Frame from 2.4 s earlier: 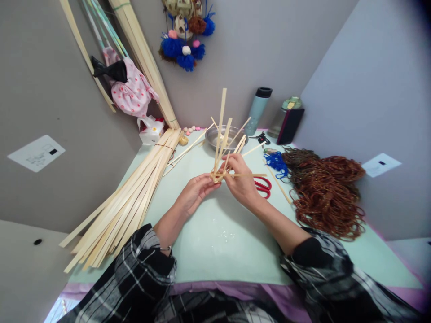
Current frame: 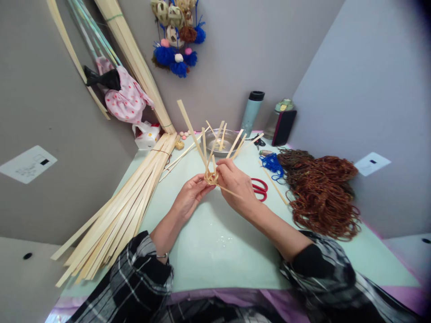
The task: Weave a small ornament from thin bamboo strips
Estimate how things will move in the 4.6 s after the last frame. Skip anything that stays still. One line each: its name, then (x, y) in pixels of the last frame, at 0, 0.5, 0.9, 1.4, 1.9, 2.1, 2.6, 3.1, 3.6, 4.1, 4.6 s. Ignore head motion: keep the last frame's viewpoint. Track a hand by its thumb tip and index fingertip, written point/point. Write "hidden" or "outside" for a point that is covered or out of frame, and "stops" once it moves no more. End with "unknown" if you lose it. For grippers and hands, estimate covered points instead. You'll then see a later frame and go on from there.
woven bamboo strip ornament: (211, 179) (211, 179) (213, 180) (213, 181) (214, 180) (214, 181) (213, 181) (209, 183) (203, 177) (211, 173) (209, 175)
right hand: (220, 173)/(216, 175) (219, 174)/(216, 176) (221, 174)/(216, 178) (220, 175)/(214, 177) (220, 174)/(216, 176) (218, 174)/(216, 176) (218, 177)/(212, 174) (217, 179)/(210, 179) (217, 173)/(212, 166) (216, 168)/(210, 172) (212, 172)/(208, 170)

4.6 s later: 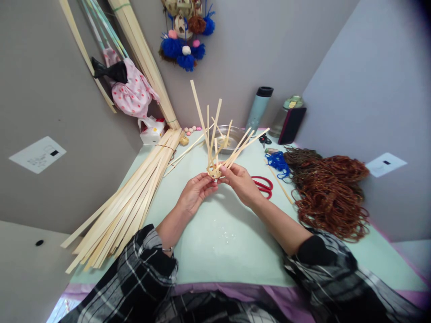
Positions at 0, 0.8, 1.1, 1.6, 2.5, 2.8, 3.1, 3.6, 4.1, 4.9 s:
right hand: (219, 168)/(214, 166) (214, 176)/(216, 166) (215, 174)/(219, 162) (217, 176)/(210, 169) (218, 174)/(218, 175) (219, 174)/(219, 175) (218, 175)/(218, 176) (218, 177)/(220, 179) (217, 178)/(223, 174) (214, 181)/(214, 175)

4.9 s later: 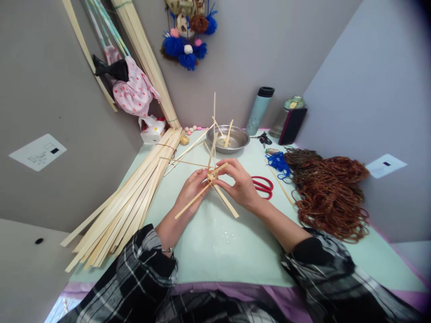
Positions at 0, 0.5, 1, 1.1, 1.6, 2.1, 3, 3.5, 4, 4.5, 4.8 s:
woven bamboo strip ornament: (212, 177) (211, 173) (209, 170) (210, 171) (212, 173) (218, 182) (218, 184) (225, 185) (220, 180) (209, 171) (213, 173)
red-handled scissors: (261, 186) (261, 186) (249, 183) (250, 183) (265, 162) (256, 180) (250, 180) (254, 179) (260, 179) stops
left hand: (211, 170)/(209, 172) (212, 170)/(214, 169) (212, 171)/(207, 163) (213, 173)/(206, 161) (210, 170)/(211, 163) (219, 178)/(222, 175) (221, 180)/(222, 177) (226, 182)/(228, 177) (221, 177)/(220, 172) (208, 167)/(205, 164) (212, 170)/(208, 165)
right hand: (214, 181)/(215, 175) (215, 180)/(211, 179) (254, 186)/(249, 184) (255, 186)/(248, 181) (255, 168)/(249, 153) (243, 176)/(242, 176) (238, 182)/(238, 178) (227, 176)/(224, 176) (234, 169)/(231, 170) (226, 197)/(219, 190) (218, 191)/(212, 192)

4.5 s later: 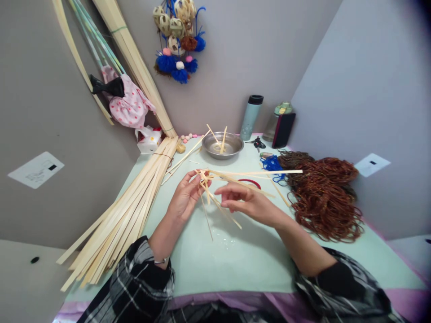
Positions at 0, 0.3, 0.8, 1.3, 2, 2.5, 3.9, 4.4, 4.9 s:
woven bamboo strip ornament: (204, 179) (208, 181) (209, 179) (210, 179) (211, 182) (209, 183) (213, 183) stops
left hand: (203, 175)/(200, 172) (207, 178)/(203, 173) (207, 177)/(203, 171) (211, 180)/(205, 174) (217, 185)/(205, 177) (215, 184)/(204, 178) (217, 185)/(212, 178) (218, 187)/(213, 179) (217, 188)/(214, 182)
right hand: (221, 203)/(214, 197) (213, 199)/(208, 199) (212, 191)/(218, 202) (215, 190)/(221, 201) (215, 191)/(226, 202) (212, 189)/(213, 197) (217, 188)/(215, 193) (219, 187)/(213, 190) (217, 189)/(213, 194)

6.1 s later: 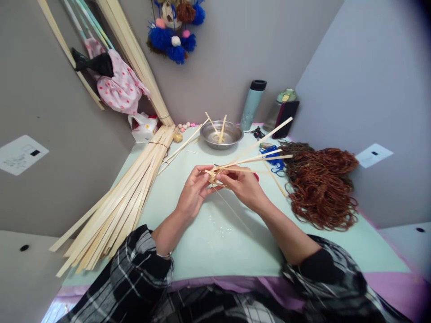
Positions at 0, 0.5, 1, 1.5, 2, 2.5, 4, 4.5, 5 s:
woven bamboo strip ornament: (213, 176) (208, 173) (211, 181) (216, 187) (219, 183) (211, 157) (203, 160) (200, 157) (191, 155)
left hand: (211, 172)/(211, 169) (205, 168)/(205, 165) (211, 170)/(218, 171) (218, 174)/(226, 179) (219, 176)/(225, 175) (215, 167)/(212, 147) (207, 167)/(198, 155) (201, 159)/(196, 154) (187, 155)/(188, 154)

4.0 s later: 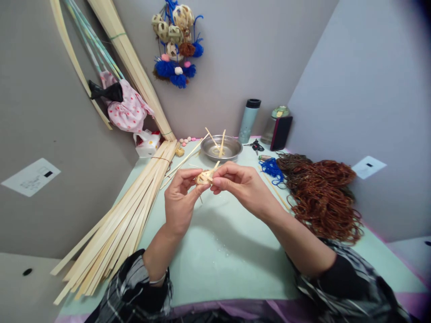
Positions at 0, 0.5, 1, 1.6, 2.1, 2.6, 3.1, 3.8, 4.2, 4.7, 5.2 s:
woven bamboo strip ornament: (205, 178) (202, 175) (194, 171) (213, 184) (211, 195) (210, 197) (216, 192) (207, 185) (208, 187) stops
left hand: (209, 183)/(201, 172) (203, 177)/(199, 171) (190, 172)/(191, 170) (209, 186)/(214, 178) (209, 188)/(209, 186) (208, 189)/(204, 192) (215, 188)/(215, 184) (202, 178)/(202, 177) (205, 180)/(208, 179) (210, 187)/(209, 181) (210, 188)/(210, 179)
right hand: (210, 180)/(213, 183) (208, 172)/(220, 179) (209, 186)/(209, 175) (215, 192)/(211, 181) (208, 208)/(205, 189) (207, 210)/(199, 194) (212, 195)/(216, 181) (211, 191)/(210, 183) (211, 188)/(213, 188) (215, 183)/(212, 186) (215, 186)/(214, 189)

